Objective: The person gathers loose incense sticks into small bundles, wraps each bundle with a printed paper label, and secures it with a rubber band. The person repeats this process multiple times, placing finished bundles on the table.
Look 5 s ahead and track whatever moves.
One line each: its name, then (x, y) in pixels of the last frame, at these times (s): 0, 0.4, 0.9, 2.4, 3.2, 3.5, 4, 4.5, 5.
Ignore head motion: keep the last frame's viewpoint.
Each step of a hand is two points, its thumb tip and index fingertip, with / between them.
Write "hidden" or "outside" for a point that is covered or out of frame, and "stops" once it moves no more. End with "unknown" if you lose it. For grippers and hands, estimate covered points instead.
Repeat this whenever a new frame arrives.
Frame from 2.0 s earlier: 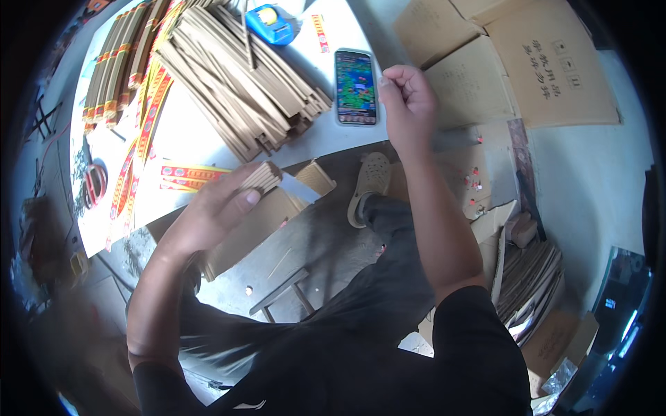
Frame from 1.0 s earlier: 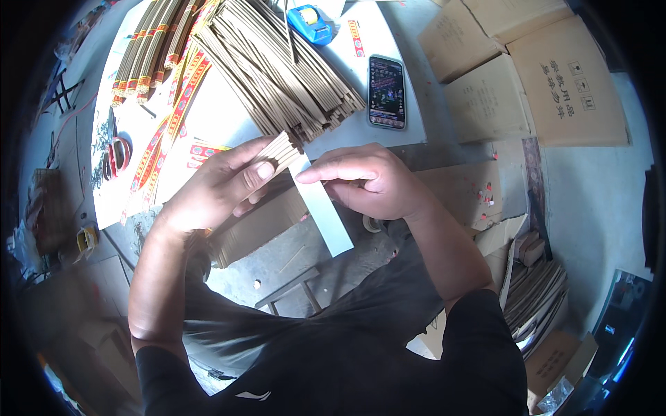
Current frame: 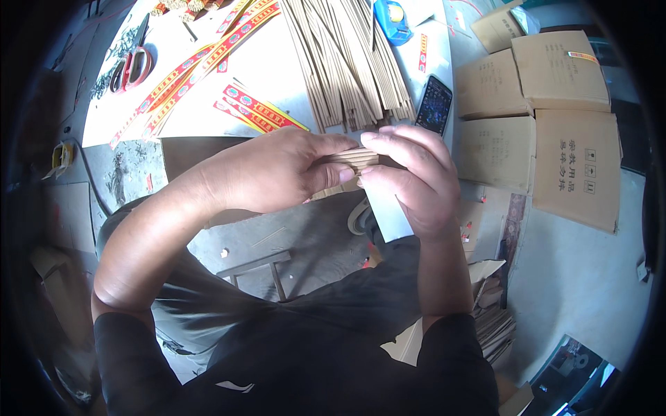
bundle of incense sticks: (338, 162) (331, 172) (335, 175) (178, 179) (186, 169) (191, 169) (200, 162) (348, 179) (350, 186)
red and yellow paper label: (384, 205) (386, 200) (389, 199) (383, 195) (380, 149) (377, 142) (373, 144) (376, 189) (379, 194)
left hand: (353, 177)/(357, 158) (336, 193)/(349, 162) (344, 167)/(351, 156) (344, 167)/(347, 151) (342, 162)/(351, 145) (346, 165)/(352, 148) (347, 170)/(353, 151) (348, 200)/(368, 166) (353, 204)/(378, 166)
right hand: (372, 172)/(377, 169) (363, 184)/(371, 174) (374, 167)/(376, 168) (370, 163)/(371, 163) (365, 155)/(381, 146) (363, 153)/(383, 148) (362, 150)/(385, 132) (366, 152)/(380, 145) (369, 155)/(375, 137)

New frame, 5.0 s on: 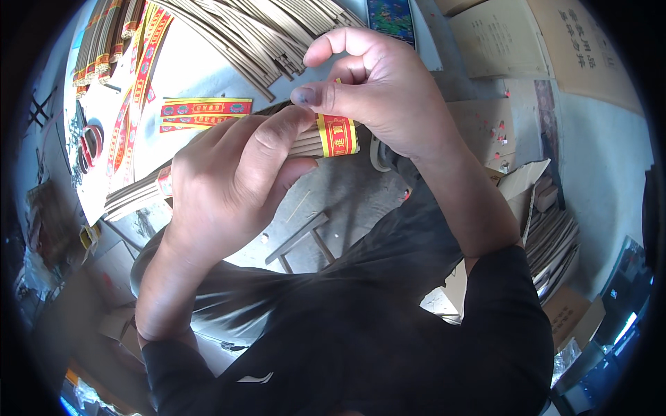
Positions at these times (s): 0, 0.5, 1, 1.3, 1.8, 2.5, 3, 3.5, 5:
bundle of incense sticks: (297, 142) (295, 142) (305, 142) (278, 133) (236, 133) (225, 153) (164, 155) (124, 168) (57, 220)
red and yellow paper label: (337, 134) (336, 136) (337, 137) (340, 139) (260, 66) (241, 85) (163, 86) (107, 103) hidden
left hand: (310, 160)/(305, 107) (308, 163)/(315, 95) (305, 163)/(327, 105) (305, 161)/(333, 117) (206, 95)/(253, 49) (224, 119)/(265, 61) (160, 116)/(195, 48) (112, 128)/(120, 56) unknown
right hand: (305, 96)/(307, 72) (315, 96)/(296, 59) (302, 92)/(298, 61) (301, 89)/(299, 69) (309, 60)/(296, 42) (285, 60)/(281, 60) (199, 55)/(194, 49) (159, 105)/(127, 74) outside

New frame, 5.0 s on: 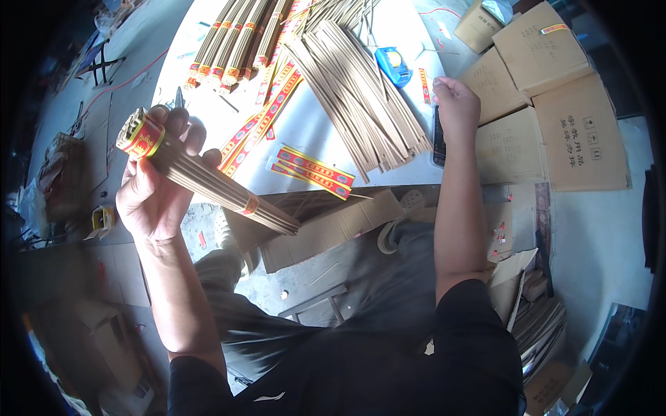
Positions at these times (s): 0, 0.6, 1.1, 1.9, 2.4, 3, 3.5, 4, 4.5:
bundle of incense sticks: (203, 179) (227, 178) (227, 176) (227, 178) (220, 180) (228, 173) (279, 204) (289, 220) (276, 225)
red and yellow paper label: (146, 137) (163, 138) (175, 136) (177, 135) (174, 140) (184, 136) (241, 170) (260, 201) (265, 216)
left hand: (136, 176)/(164, 109) (150, 185)/(184, 102) (161, 174)/(199, 103) (161, 173)/(201, 104) (162, 181)/(196, 106) (173, 173)/(207, 104) (201, 214)/(260, 140) (219, 236)/(261, 176) (247, 233)/(272, 160)
right hand: (435, 82)/(434, 81) (397, 70)/(403, 73) (401, 67)/(401, 72) (404, 77)/(402, 75) (403, 80)/(401, 76) (421, 82)/(416, 80) (332, 182)/(327, 176) (309, 208)/(318, 185) (287, 206)/(311, 184)

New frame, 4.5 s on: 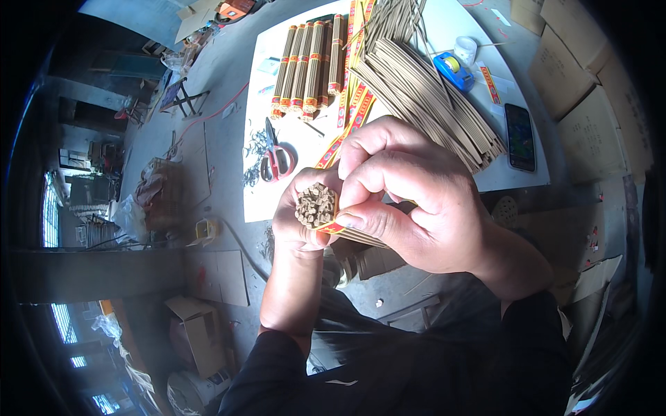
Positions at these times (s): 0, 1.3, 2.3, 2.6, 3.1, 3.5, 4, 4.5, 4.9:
bundle of incense sticks: (343, 231) (325, 191) (315, 197) (320, 192) (358, 189) (462, 114) (403, 93) (451, 102) (453, 163)
red and yellow paper label: (329, 223) (327, 193) (295, 184) (303, 170) (267, 120) (349, 172) (372, 176) (384, 208) (393, 234)
left hand: (318, 236)/(341, 179) (313, 212)/(337, 161) (287, 217)/(307, 150) (287, 203)/(312, 147) (261, 140)/(282, 114) (365, 169)/(389, 198) (346, 159)/(359, 168) (437, 204)/(430, 182) (438, 236)/(428, 233)
right hand: (339, 215)/(354, 198) (332, 215)/(332, 164) (333, 212)/(307, 165) (342, 215)/(323, 171) (400, 227)/(425, 158) (457, 73)/(461, 16) (367, 90)/(371, 63) (409, 117)/(414, 94) (455, 87)/(453, 77)

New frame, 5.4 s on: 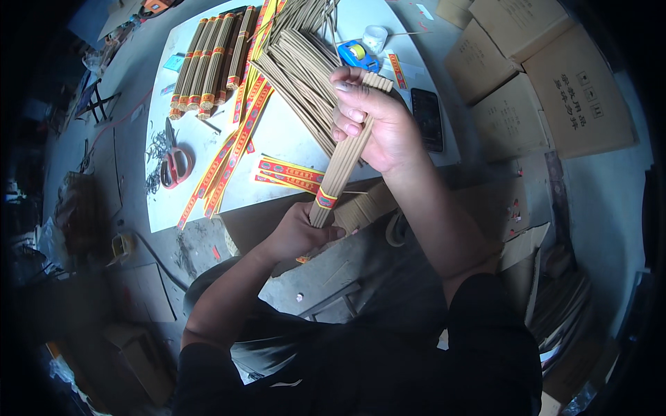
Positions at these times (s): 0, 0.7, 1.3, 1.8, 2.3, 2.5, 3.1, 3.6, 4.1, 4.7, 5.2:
bundle of incense sticks: (341, 166) (331, 180) (325, 197) (324, 203) (312, 210) (307, 210) (237, 216) (208, 202) (240, 180) (265, 175) (270, 178)
red and yellow paper label: (304, 258) (287, 267) (290, 285) (277, 303) (269, 295) (267, 296) (249, 290) hidden hidden hidden hidden
red and yellow paper label: (291, 171) (291, 171) (291, 171) (291, 171) (291, 171) (291, 171) (291, 171) (275, 176) (279, 148) (301, 155) (302, 162)
left hand: (345, 234)/(343, 229) (350, 193)/(343, 195) (352, 202)/(350, 198) (358, 208)/(355, 208) (326, 201)/(333, 214) (325, 200)/(326, 217) (230, 186)/(248, 184) (192, 179)/(211, 170) (247, 177)/(255, 167) (270, 183)/(271, 148) (275, 192)/(277, 154)
right hand: (344, 88)/(340, 86) (317, 114)/(311, 100) (306, 140)/(291, 125) (330, 107)/(304, 125) (322, 126)/(302, 137) (309, 130)/(292, 137) (293, 166)/(297, 150) (305, 180)/(303, 176) (310, 150)/(306, 147) (320, 151)/(316, 145) (319, 155)/(315, 151)

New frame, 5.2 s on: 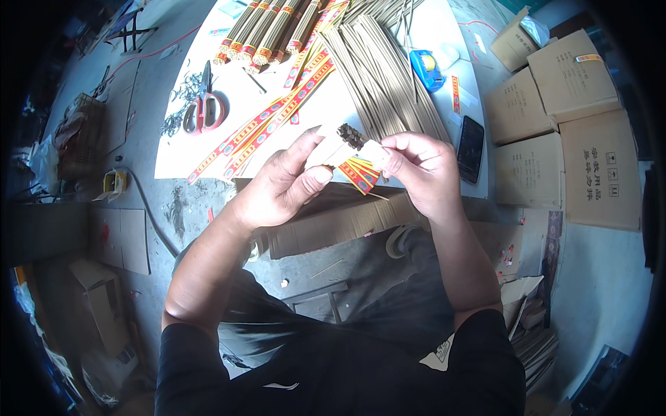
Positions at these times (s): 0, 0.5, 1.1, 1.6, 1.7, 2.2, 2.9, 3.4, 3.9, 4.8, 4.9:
bundle of incense sticks: (323, 158) (320, 151) (348, 155) (356, 183) (355, 184) (366, 179) (365, 162) (365, 167) (352, 174) stops
red and yellow paper label: (374, 154) (380, 174) (386, 190) (397, 193) (397, 199) (400, 201) (392, 202) (392, 213) (392, 225) stops
left hand: (326, 175)/(337, 136) (326, 164)/(334, 132) (343, 166)/(351, 139) (362, 194)/(364, 174) (363, 192)/(372, 171) (368, 181)/(381, 162) (355, 166)/(369, 152) (354, 171)/(370, 156) (350, 177)/(369, 153) (349, 177)/(364, 156) (349, 177)/(364, 156)
right hand: (382, 151)/(375, 146) (385, 163)/(376, 155) (391, 184)/(378, 175) (390, 175)/(380, 172) (390, 171)/(380, 170) (396, 169)/(390, 174) (391, 189)/(393, 190) (386, 200)/(396, 199) (398, 215)/(399, 211) (397, 228)/(398, 223) (398, 229)/(397, 223)

